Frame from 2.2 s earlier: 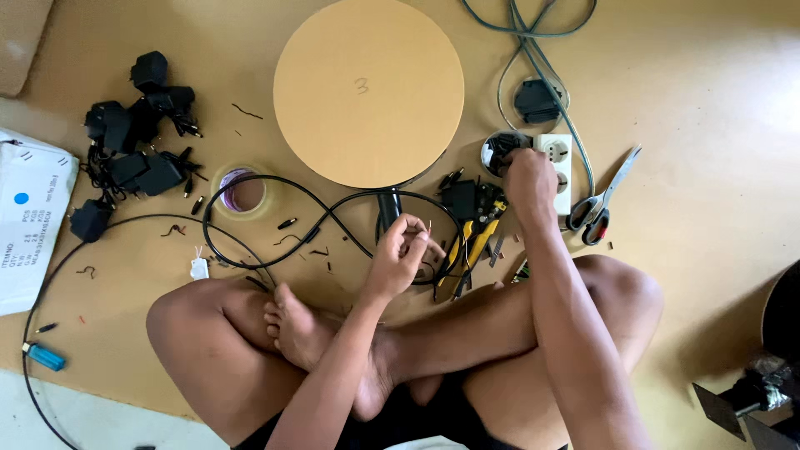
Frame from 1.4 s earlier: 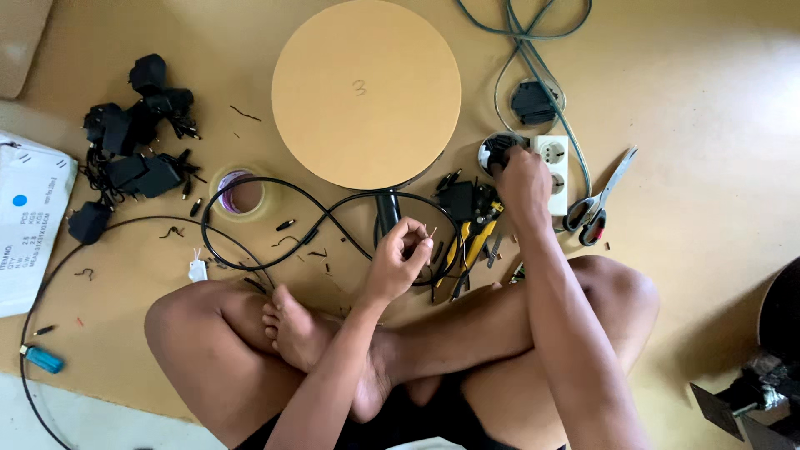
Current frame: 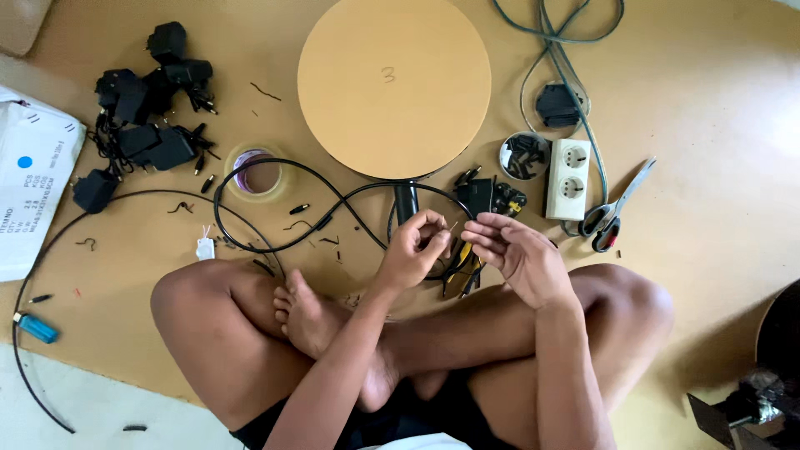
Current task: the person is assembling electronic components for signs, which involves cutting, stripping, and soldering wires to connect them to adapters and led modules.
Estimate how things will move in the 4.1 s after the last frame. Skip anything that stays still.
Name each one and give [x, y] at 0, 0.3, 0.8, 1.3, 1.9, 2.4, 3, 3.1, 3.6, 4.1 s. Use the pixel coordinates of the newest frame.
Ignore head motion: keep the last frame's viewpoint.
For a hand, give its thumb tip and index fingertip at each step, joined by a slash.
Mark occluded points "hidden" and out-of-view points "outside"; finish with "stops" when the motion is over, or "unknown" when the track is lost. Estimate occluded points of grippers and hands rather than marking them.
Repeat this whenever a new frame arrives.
small black heat-shrink tubing pieces: [491, 238] [500, 235] [467, 226] [466, 223] [458, 228] [457, 229] [453, 232] [452, 232] hidden hidden
left hand: [448, 233]/[448, 233] [449, 233]/[450, 234] [445, 229]/[450, 228] [446, 228]/[451, 233] [451, 232]/[456, 234] [451, 234]/[457, 235] [447, 238]/[458, 236] [441, 239]/[455, 234] [440, 250]/[459, 234] [438, 251]/[458, 225]
right hand: [505, 231]/[481, 218] [514, 221]/[472, 204] [479, 222]/[468, 217] [469, 220]/[465, 221] [467, 224]/[463, 224] [468, 225]/[464, 226] [458, 234]/[456, 227] [457, 234]/[455, 227] [446, 244]/[447, 237] [451, 244]/[448, 233]

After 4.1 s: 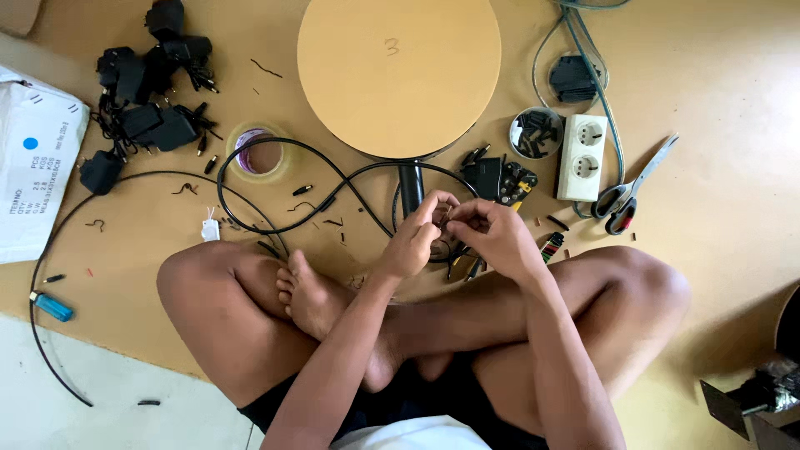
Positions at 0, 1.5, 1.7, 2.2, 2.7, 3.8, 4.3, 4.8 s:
left hand: [438, 233]/[460, 206] [449, 217]/[452, 216] [450, 214]/[453, 213] [450, 217]/[451, 216] [446, 210]/[450, 210] [456, 216]/[455, 209] stops
right hand: [452, 226]/[450, 215] [463, 215]/[459, 210] [471, 212]/[467, 209] [464, 219]/[459, 209] [481, 217]/[469, 208] [471, 210]/[473, 199] [467, 207]/[469, 198] [466, 206]/[469, 194]

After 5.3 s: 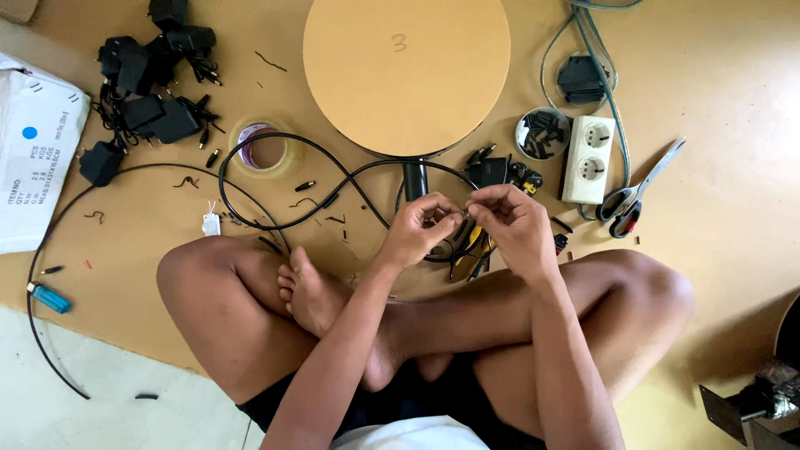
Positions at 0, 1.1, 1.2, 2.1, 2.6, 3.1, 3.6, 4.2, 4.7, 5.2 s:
left hand: [460, 218]/[460, 217] [462, 217]/[462, 216] [461, 217]/[461, 216] [449, 225]/[460, 223] [440, 231]/[459, 214] [441, 228]/[456, 201] [440, 230]/[457, 197] [440, 228]/[455, 193] [441, 227]/[456, 194] [458, 216]/[456, 208]
right hand: [469, 208]/[474, 195] [472, 207]/[476, 195] [471, 206]/[475, 195] [467, 203]/[471, 202] [459, 215]/[466, 187] [456, 219]/[459, 178] [452, 220]/[451, 189] [466, 206]/[464, 206] [454, 225]/[458, 218] [465, 206]/[463, 204]

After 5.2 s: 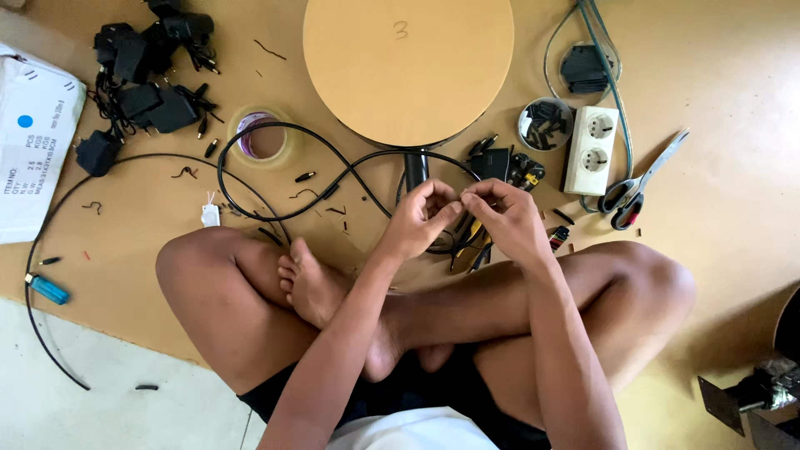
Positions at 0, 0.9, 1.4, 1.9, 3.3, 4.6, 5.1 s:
short black wire with DC plug: [456, 204] [462, 201] [458, 197] [409, 184] [368, 210] [428, 222] [429, 217]
thin black sign lead wire: hidden hidden hidden hidden [449, 236] [443, 251] [443, 251]
left hand: [459, 207]/[457, 199] [453, 207]/[456, 206] [454, 205]/[455, 204] [417, 194]/[417, 193] [360, 210]/[375, 201] [420, 229]/[421, 228] [423, 222]/[425, 221]
right hand: [466, 196]/[464, 195] [501, 177]/[497, 178] [465, 196]/[462, 193] [468, 211]/[466, 196] [449, 231]/[451, 221] [438, 224]/[440, 216] [439, 221]/[442, 218]

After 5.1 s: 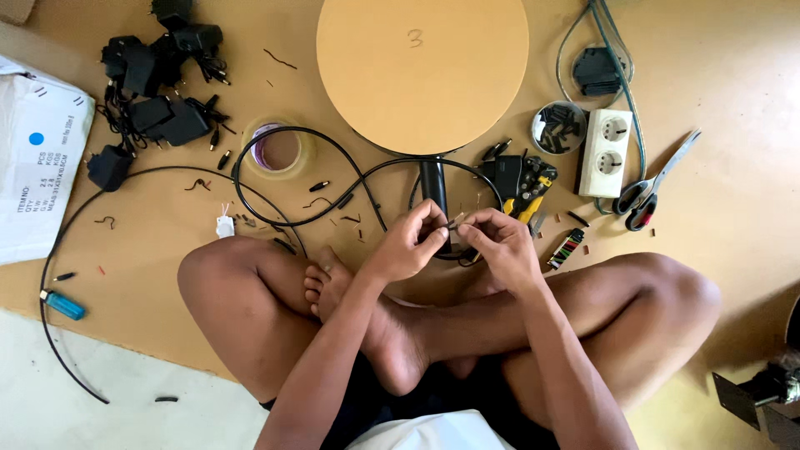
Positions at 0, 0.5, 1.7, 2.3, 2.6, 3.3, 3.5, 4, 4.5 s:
short black wire with DC plug: [450, 225] [437, 215] [423, 208] [421, 210] [421, 209] [422, 212] [429, 209] [441, 220] [445, 226]
left hand: [445, 231]/[446, 229] [439, 224]/[438, 224] [446, 222]/[445, 211] [450, 225]/[449, 222] [445, 227]/[445, 222] [446, 229]/[448, 224] [433, 216]/[441, 215] [443, 226]/[443, 221] [448, 230]/[444, 227]
right hand: [459, 228]/[462, 225] [478, 223]/[477, 220] [458, 229]/[467, 219] [449, 234]/[455, 219] [452, 229]/[451, 221] [456, 231]/[456, 227] [462, 230]/[463, 227] [462, 224]/[466, 220] [454, 228]/[456, 225]

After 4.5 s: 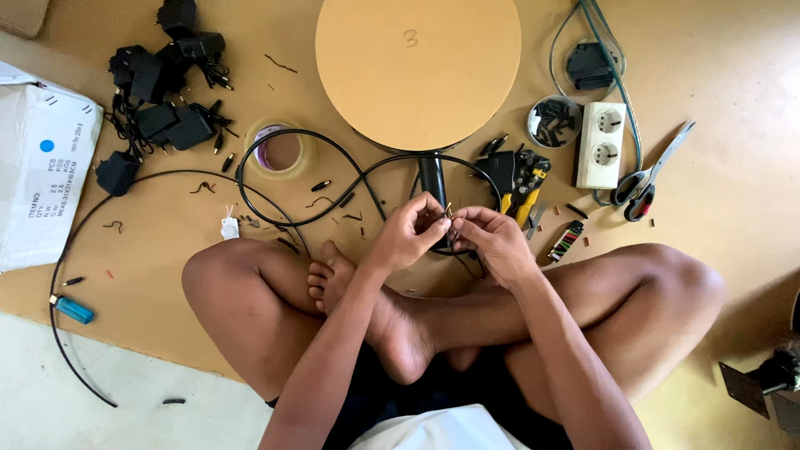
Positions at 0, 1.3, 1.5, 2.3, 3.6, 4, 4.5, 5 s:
short black wire with DC plug: [444, 217] [435, 234] [431, 240] [431, 238] [421, 256] [424, 252] [428, 251] [443, 232]
left hand: [447, 221]/[443, 219] [443, 227]/[441, 224] [443, 231]/[441, 229] [442, 251]/[443, 233] [446, 241]/[454, 236] [447, 233]/[448, 233] [445, 233]/[450, 228] [442, 229]/[448, 223]
right hand: [453, 221]/[455, 219] [449, 229]/[448, 231] [448, 236]/[447, 236] [447, 242]/[444, 242] [461, 232]/[448, 236] [456, 230]/[451, 236] [458, 229]/[455, 232] [460, 223]/[456, 225]

